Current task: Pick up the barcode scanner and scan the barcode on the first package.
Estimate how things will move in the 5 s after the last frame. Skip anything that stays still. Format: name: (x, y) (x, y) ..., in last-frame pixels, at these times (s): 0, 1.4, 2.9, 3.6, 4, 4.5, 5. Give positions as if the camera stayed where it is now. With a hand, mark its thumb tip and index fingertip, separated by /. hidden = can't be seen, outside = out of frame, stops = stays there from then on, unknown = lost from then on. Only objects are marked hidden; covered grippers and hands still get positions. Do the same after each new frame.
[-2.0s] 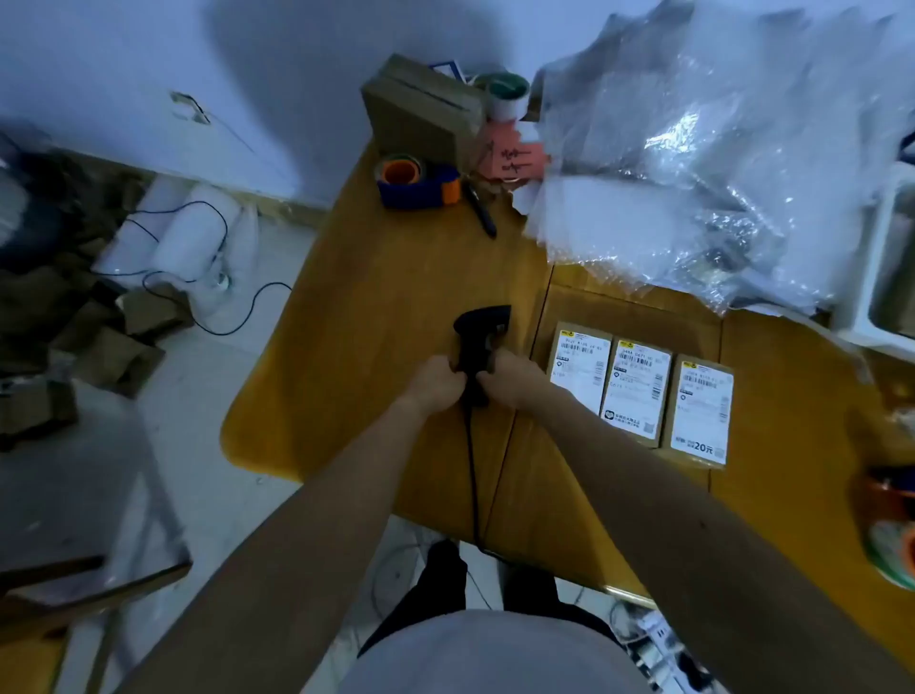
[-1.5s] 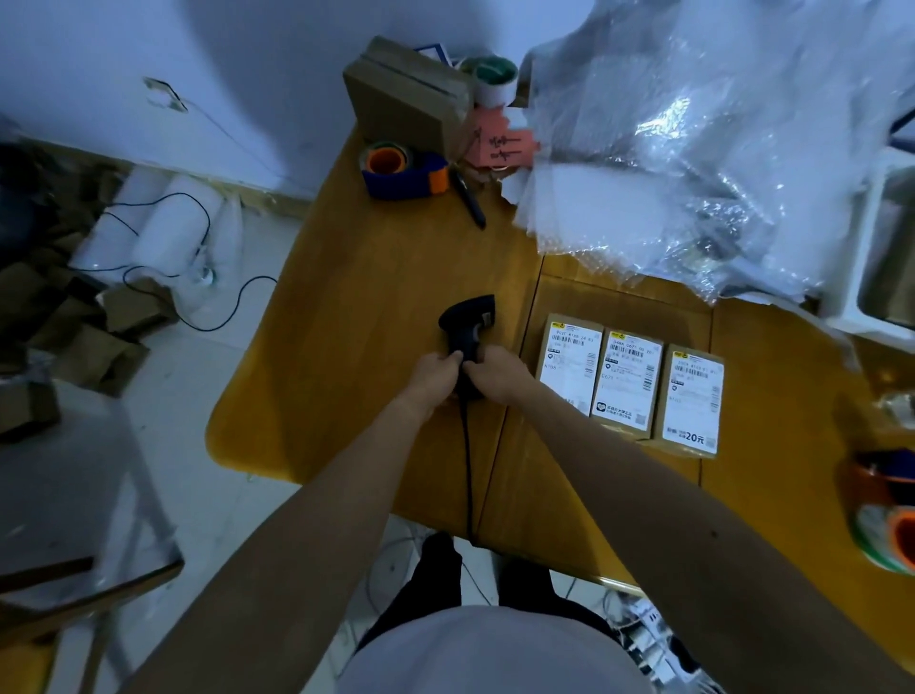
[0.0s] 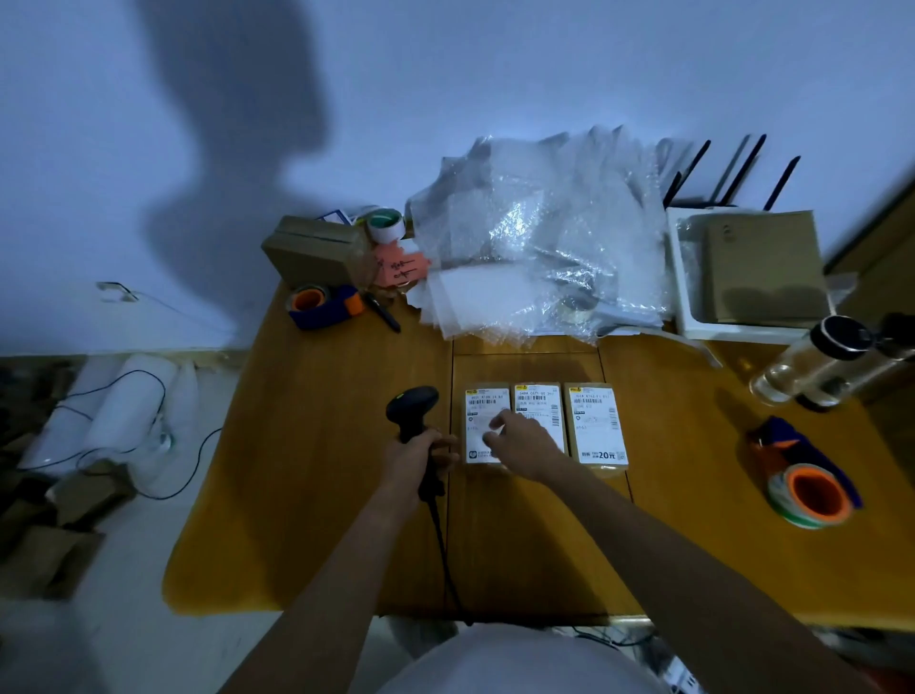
black barcode scanner: (419, 432) (399, 468) (399, 455) (396, 450) (440, 415) (457, 435) (468, 443)
small cardboard package with white label: (488, 424) (452, 436) (451, 429) (444, 409) (505, 379) (556, 407) (582, 414)
left hand: (442, 436)/(443, 438) (423, 467)/(415, 468) (423, 456)/(419, 457) (420, 448)/(416, 451) (466, 416)/(467, 413) (485, 435)/(480, 439) (500, 448)/(493, 457)
right hand: (483, 432)/(490, 424) (469, 453)/(475, 461) (470, 445)/(482, 436) (462, 440)/(482, 414) (506, 423)/(528, 391) (542, 437)/(561, 419) (561, 442)/(580, 418)

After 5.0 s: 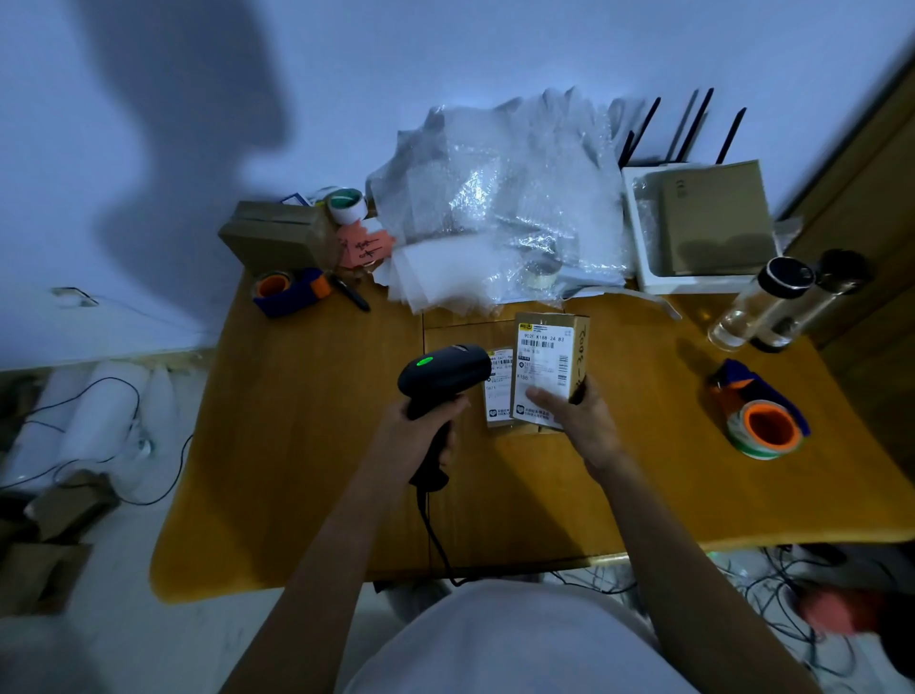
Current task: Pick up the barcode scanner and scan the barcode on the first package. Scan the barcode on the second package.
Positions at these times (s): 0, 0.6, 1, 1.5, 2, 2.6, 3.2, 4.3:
black barcode scanner: (435, 402) (432, 399) (429, 401) (428, 402) (423, 402) (394, 408) (348, 415) (337, 433)
small cardboard package with white label: (548, 371) (538, 373) (535, 371) (535, 372) (538, 374) (508, 357) (433, 369) (427, 386)
left hand: (464, 403)/(461, 415) (467, 402)/(458, 416) (464, 404)/(456, 421) (462, 404)/(456, 419) (456, 403)/(449, 417) (427, 404)/(419, 423) (384, 404)/(375, 428) (370, 421)/(363, 442)
right hand: (527, 396)/(546, 374) (518, 397)/(538, 378) (515, 395)/(539, 376) (515, 397)/(538, 378) (519, 398)/(542, 383) (502, 387)/(519, 376) (446, 392)/(449, 396) (444, 418)/(449, 420)

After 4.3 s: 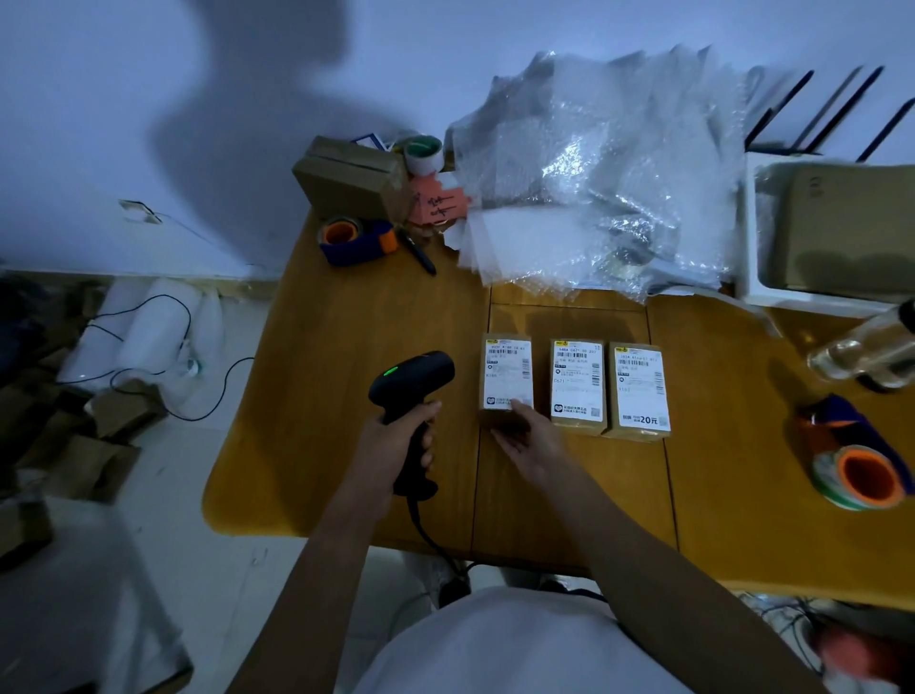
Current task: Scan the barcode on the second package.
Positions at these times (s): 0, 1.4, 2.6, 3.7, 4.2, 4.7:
black barcode scanner: (409, 412) (431, 411) (465, 409) (468, 420) (485, 391) (515, 343)
small cardboard package with white label: (578, 382) (578, 382) (583, 381) (578, 380) (578, 391) (638, 364)
left hand: (444, 406)/(434, 426) (467, 409)/(457, 429) (500, 410)/(490, 428) (505, 419)/(494, 437) (522, 390)/(511, 403) (551, 347)/(539, 360)
right hand: (508, 406)/(511, 407) (520, 415)/(515, 414) (553, 405)/(607, 379) (544, 404)/(607, 390) (560, 423)/(586, 410) (605, 399)/(633, 381)

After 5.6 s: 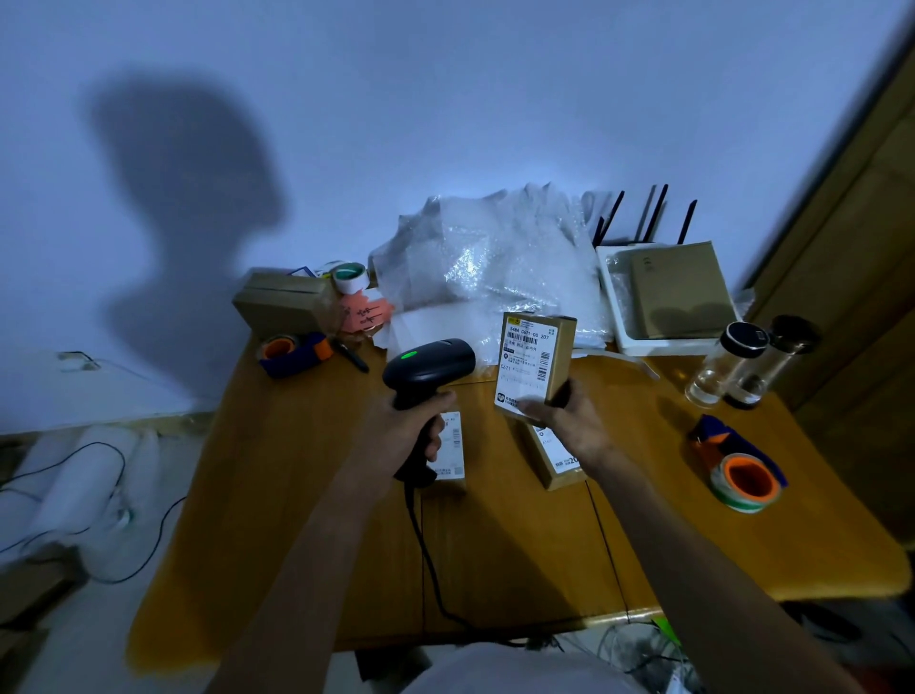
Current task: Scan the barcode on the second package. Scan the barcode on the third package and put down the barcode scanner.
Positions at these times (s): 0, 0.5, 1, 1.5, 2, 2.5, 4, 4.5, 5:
black barcode scanner: (420, 398) (419, 404) (420, 401) (412, 404) (396, 426) (375, 436) (405, 436) (441, 417) (447, 415)
small cardboard package with white label: (532, 368) (527, 370) (526, 369) (523, 379) (497, 410) (489, 434) (482, 440) stops
left hand: (454, 397)/(448, 407) (453, 403)/(445, 417) (454, 401)/(444, 419) (443, 401)/(432, 421) (428, 419)/(421, 436) (404, 429)/(397, 447) (434, 428)/(427, 444) (470, 414)/(463, 423) (476, 412)/(467, 421)
right hand: (517, 409)/(542, 383) (508, 411)/(535, 382) (509, 410)/(534, 384) (506, 413)/(523, 400) (505, 432)/(507, 435) (498, 455)/(497, 456) (497, 460)/(516, 447) (536, 432)/(547, 422) (550, 453)/(585, 432)

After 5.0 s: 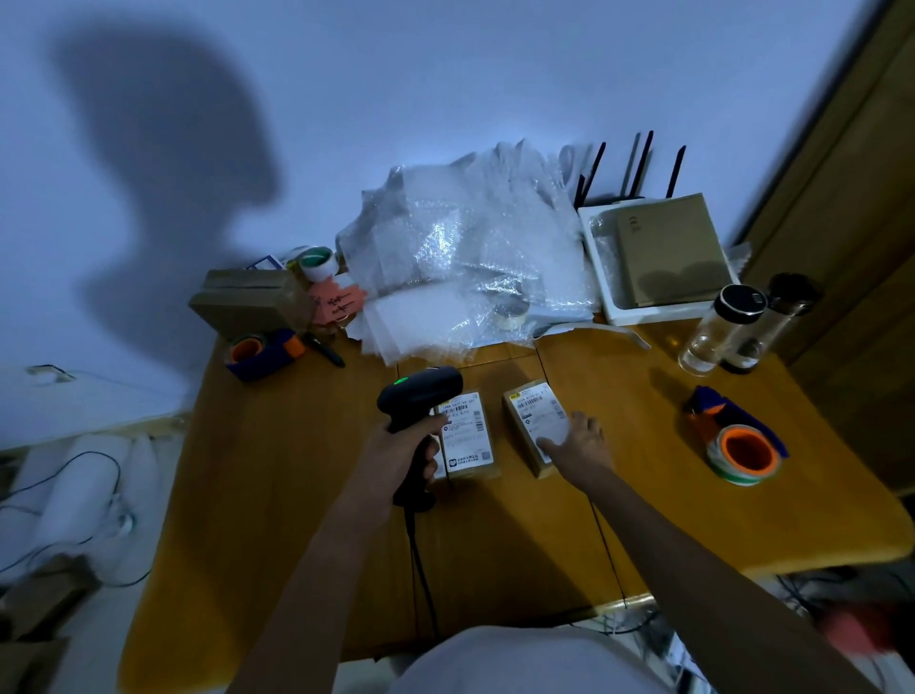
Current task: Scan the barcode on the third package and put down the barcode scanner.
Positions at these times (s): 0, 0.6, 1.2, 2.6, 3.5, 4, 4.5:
black barcode scanner: (416, 425) (419, 433) (406, 442) (352, 408) (358, 408) stops
small cardboard package with label marked 20: (540, 422) (540, 427) (537, 445) (503, 349) (490, 333) stops
left hand: (447, 420)/(439, 430) (450, 429)/(441, 440) (438, 436)/(430, 450) (389, 405)/(380, 425) (395, 408)/(385, 433) stops
right hand: (538, 443)/(574, 417) (527, 454)/(577, 429) (519, 474)/(575, 449) (486, 382)/(523, 355) (472, 365)/(511, 334) (468, 364)/(510, 332) (464, 368)/(502, 337)

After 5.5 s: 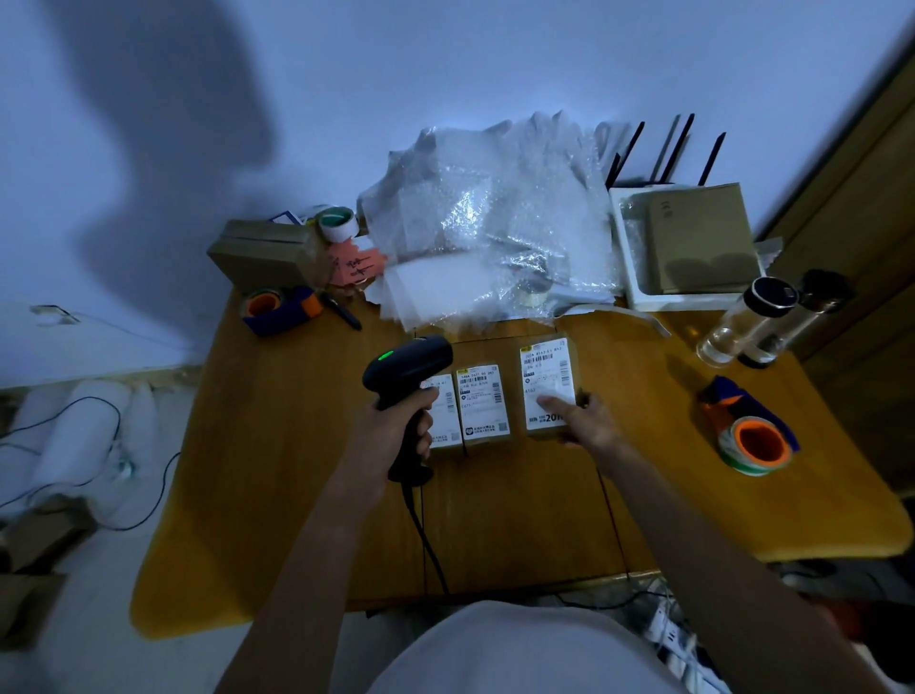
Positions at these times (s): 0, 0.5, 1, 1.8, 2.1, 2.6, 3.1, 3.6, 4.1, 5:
black barcode scanner: (406, 398) (407, 426) (404, 425) (380, 434) (360, 427) (351, 416) (355, 405) (361, 412) (359, 416) (354, 420)
small cardboard package with label marked 20: (548, 385) (553, 402) (539, 400) stops
left hand: (441, 394)/(427, 420) (438, 424)/(429, 446) (436, 421)/(428, 441) (412, 427)/(407, 445) (390, 419)/(389, 429) (369, 419)/(370, 419) (364, 409)/(358, 414) (364, 416)/(351, 414) (359, 419)/(350, 415) (339, 432)/(338, 429)
right hand: (539, 401)/(559, 401) (548, 413)/(570, 419) (544, 408)/(555, 409) (540, 414)/(552, 415) (540, 423)/(560, 420) (542, 424)/(561, 424) (542, 425)/(560, 424) (542, 426)/(564, 419) (507, 402)/(523, 384) (376, 422)/(379, 407)

